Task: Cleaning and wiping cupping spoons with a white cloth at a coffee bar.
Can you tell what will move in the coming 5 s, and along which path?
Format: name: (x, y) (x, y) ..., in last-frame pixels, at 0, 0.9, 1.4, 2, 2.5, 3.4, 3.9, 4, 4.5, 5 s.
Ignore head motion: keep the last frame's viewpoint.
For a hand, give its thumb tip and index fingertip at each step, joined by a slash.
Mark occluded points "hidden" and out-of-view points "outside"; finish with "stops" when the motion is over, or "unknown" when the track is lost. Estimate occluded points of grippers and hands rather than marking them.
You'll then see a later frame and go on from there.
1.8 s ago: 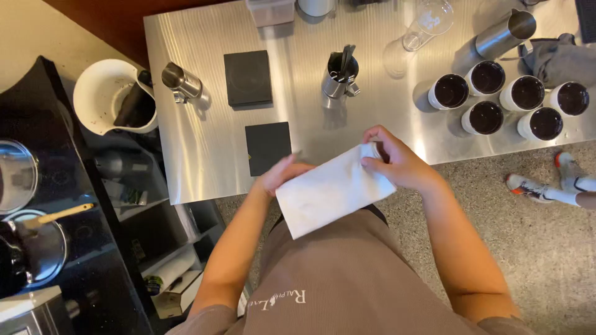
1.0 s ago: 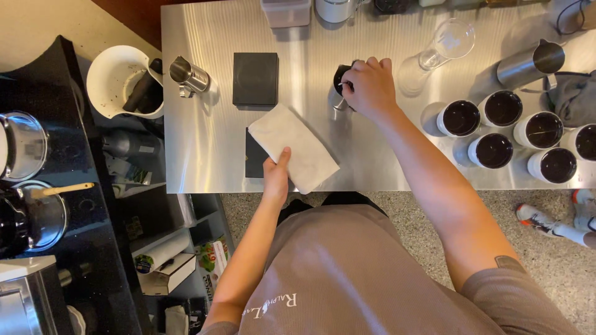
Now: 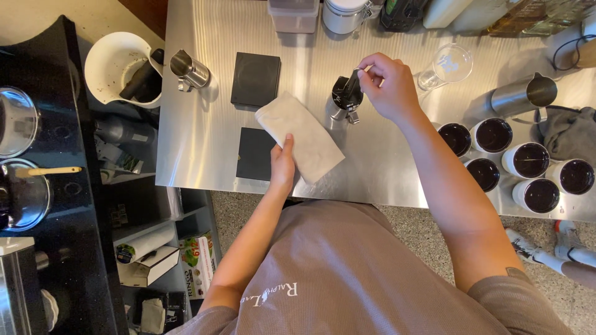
stained white cloth: (300, 137) (304, 141) (313, 125) (320, 125) (307, 122) (279, 111) (313, 125) (316, 129) (319, 136) (352, 158)
black cupping spoon: hidden (324, 86) (319, 100) (327, 148) (321, 133) (324, 119) (310, 104) (312, 104) (326, 89) (386, 114)
left hand: (288, 136)/(298, 134) (288, 135)/(299, 134) (265, 131)/(301, 116) (309, 122)/(319, 110) (300, 119)/(301, 112) (273, 113)/(272, 100) (316, 133)/(318, 131) (322, 136)/(326, 136) (318, 142)/(322, 133) (342, 166)/(348, 153)
right hand: (360, 74)/(363, 71) (320, 91)/(321, 90) (328, 108)/(326, 105) (345, 165)/(338, 163) (354, 156)/(354, 154) (366, 140)/(356, 146) (337, 143)/(330, 148) (332, 150)/(329, 153) (381, 135)/(363, 146) (375, 121)/(363, 118)

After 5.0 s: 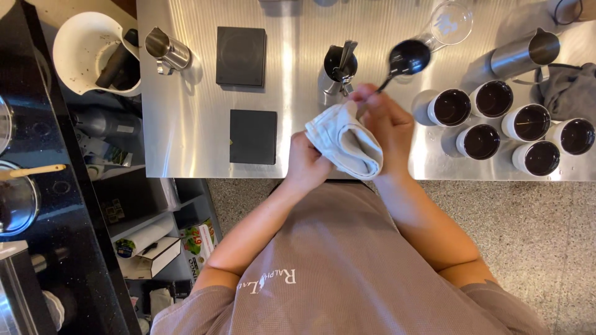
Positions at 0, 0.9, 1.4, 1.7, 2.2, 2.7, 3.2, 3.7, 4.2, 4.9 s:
stained white cloth: (346, 140) (350, 133) (343, 133) (323, 124) (331, 134) (307, 143) (310, 111) (300, 113) (283, 83) (300, 100)
black cupping spoon: (379, 90) (358, 86) (337, 90) (303, 89) (306, 104) (315, 100) (331, 131) (323, 120) (365, 91) (360, 114)
left hand: (336, 149)/(341, 135) (337, 137)/(342, 120) (339, 140)/(340, 120) (316, 126)/(319, 118) (325, 138)/(322, 123) (302, 122)/(325, 116) (287, 103)/(293, 92) (294, 111)/(299, 96) (252, 98)/(260, 69) (272, 110)/(304, 85)
right hand: (368, 99)/(355, 96) (402, 88)/(359, 87) (390, 125)/(361, 122) (402, 126)/(398, 132) (340, 148)/(336, 133) (349, 124)/(342, 139) (347, 141)/(349, 157) (359, 142)/(359, 151) (382, 128)/(369, 138) (382, 143)/(370, 156)

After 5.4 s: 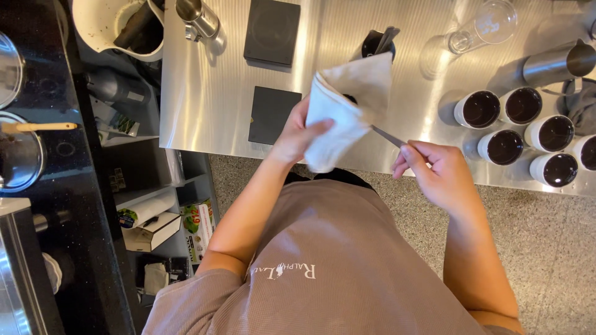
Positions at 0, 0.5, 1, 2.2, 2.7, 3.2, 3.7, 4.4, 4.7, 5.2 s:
stained white cloth: (345, 107) (343, 148) (338, 118) (383, 128) (389, 163) (435, 212) (557, 307) outside outside (486, 251)
black cupping spoon: (374, 128) (363, 148) (364, 134) (352, 103) (362, 135) (422, 175) (544, 263) outside (595, 243) (449, 225)
left hand: (335, 130)/(337, 102) (330, 149)/(338, 138) (320, 128)/(324, 109) (364, 129)/(369, 145) (377, 160)/(377, 163) (433, 204)/(433, 201) (565, 303)/(548, 297) outside outside (472, 257)/(469, 243)
right hand: (404, 149)/(396, 163) (397, 156)/(406, 169) (391, 142)/(389, 153) (373, 153)/(367, 145) (363, 183)/(365, 164) (394, 223)/(396, 210) (487, 292)/(489, 281) (575, 304)/(582, 294) (563, 277)/(563, 264) (458, 251)/(449, 239)

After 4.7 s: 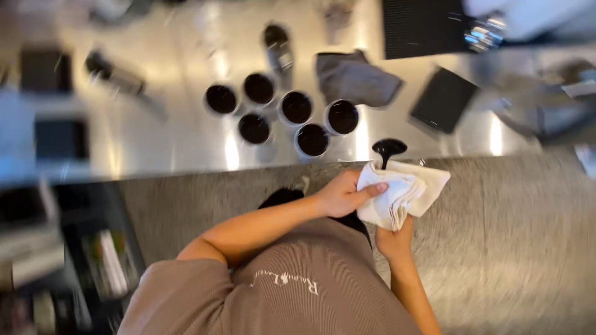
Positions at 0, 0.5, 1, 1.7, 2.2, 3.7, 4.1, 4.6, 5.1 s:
stained white cloth: (399, 193) (231, 201) (114, 215) (18, 233) (42, 307) (11, 304) outside outside outside
black cupping spoon: (384, 167) (222, 189) (124, 209) (42, 248) (54, 319) (7, 305) outside outside outside
left hand: (384, 191)/(389, 190) (215, 210)/(224, 199) (104, 230)/(117, 217) (12, 245)/(22, 235) (41, 322)/(55, 308) (0, 318)/(16, 302) outside outside outside
right hand: (382, 214)/(381, 200) (258, 214)/(253, 205) (170, 224)/(164, 210) (83, 213)/(82, 220) (97, 277)/(98, 284) (80, 302)/(71, 300) (81, 332)/outside outside (77, 323)/(90, 321)

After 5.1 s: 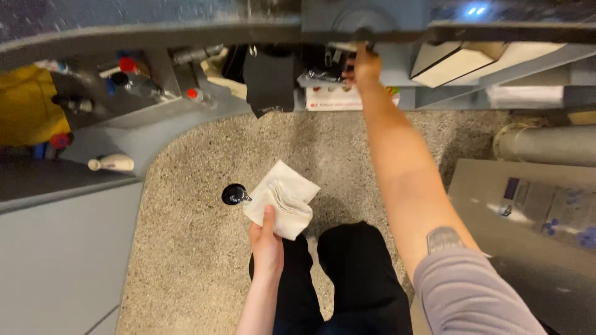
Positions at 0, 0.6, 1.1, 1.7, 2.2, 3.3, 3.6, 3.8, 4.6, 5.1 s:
stained white cloth: (281, 199) (315, 212) (423, 244) outside outside outside outside outside outside outside
black cupping spoon: (250, 199) (282, 195) (406, 194) outside outside outside outside outside outside outside
folded white towel: hidden (447, 173) outside outside outside outside stops
left hand: (267, 208)/(273, 197) (297, 215)/(302, 198) (417, 240)/(426, 223) outside outside outside outside outside outside outside
right hand: (359, 41)/(355, 50) (490, 192)/(466, 169) outside outside outside outside outside outside outside outside

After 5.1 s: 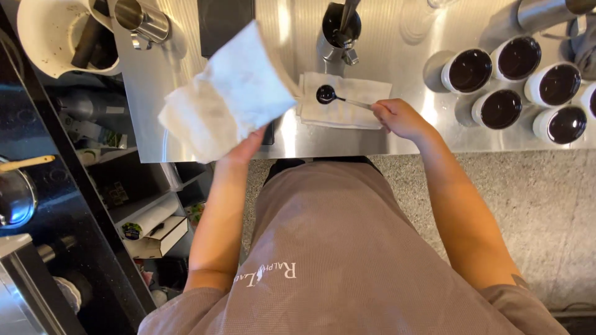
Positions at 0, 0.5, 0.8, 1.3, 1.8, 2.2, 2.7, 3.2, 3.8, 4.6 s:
stained white cloth: (231, 96) (239, 96) (247, 87) (253, 93) (262, 90) (261, 86) (264, 85) (301, 73) (340, 82) (332, 88)
black cupping spoon: hidden hidden hidden (342, 30) (365, 20) (365, 21) (366, 24) (321, 51) (301, 64) (303, 54)
left hand: (217, 106)/(239, 87) (219, 102)/(238, 81) (224, 99)/(245, 79) (250, 100)/(259, 79) (238, 91)/(261, 74) (241, 85)/(263, 72) (242, 89)/(265, 74) (286, 80)/(302, 64) (332, 86)/(336, 80) (319, 92)/(328, 88)
right hand: (375, 108)/(381, 121) (385, 79)/(388, 78) (347, 48)/(351, 34) (343, 29)/(355, 35) (402, 1)/(401, 9) (409, 12)/(404, 17) (408, 19)/(402, 20) (369, 64)/(363, 64) (340, 95)/(342, 96) (324, 114)/(323, 103)

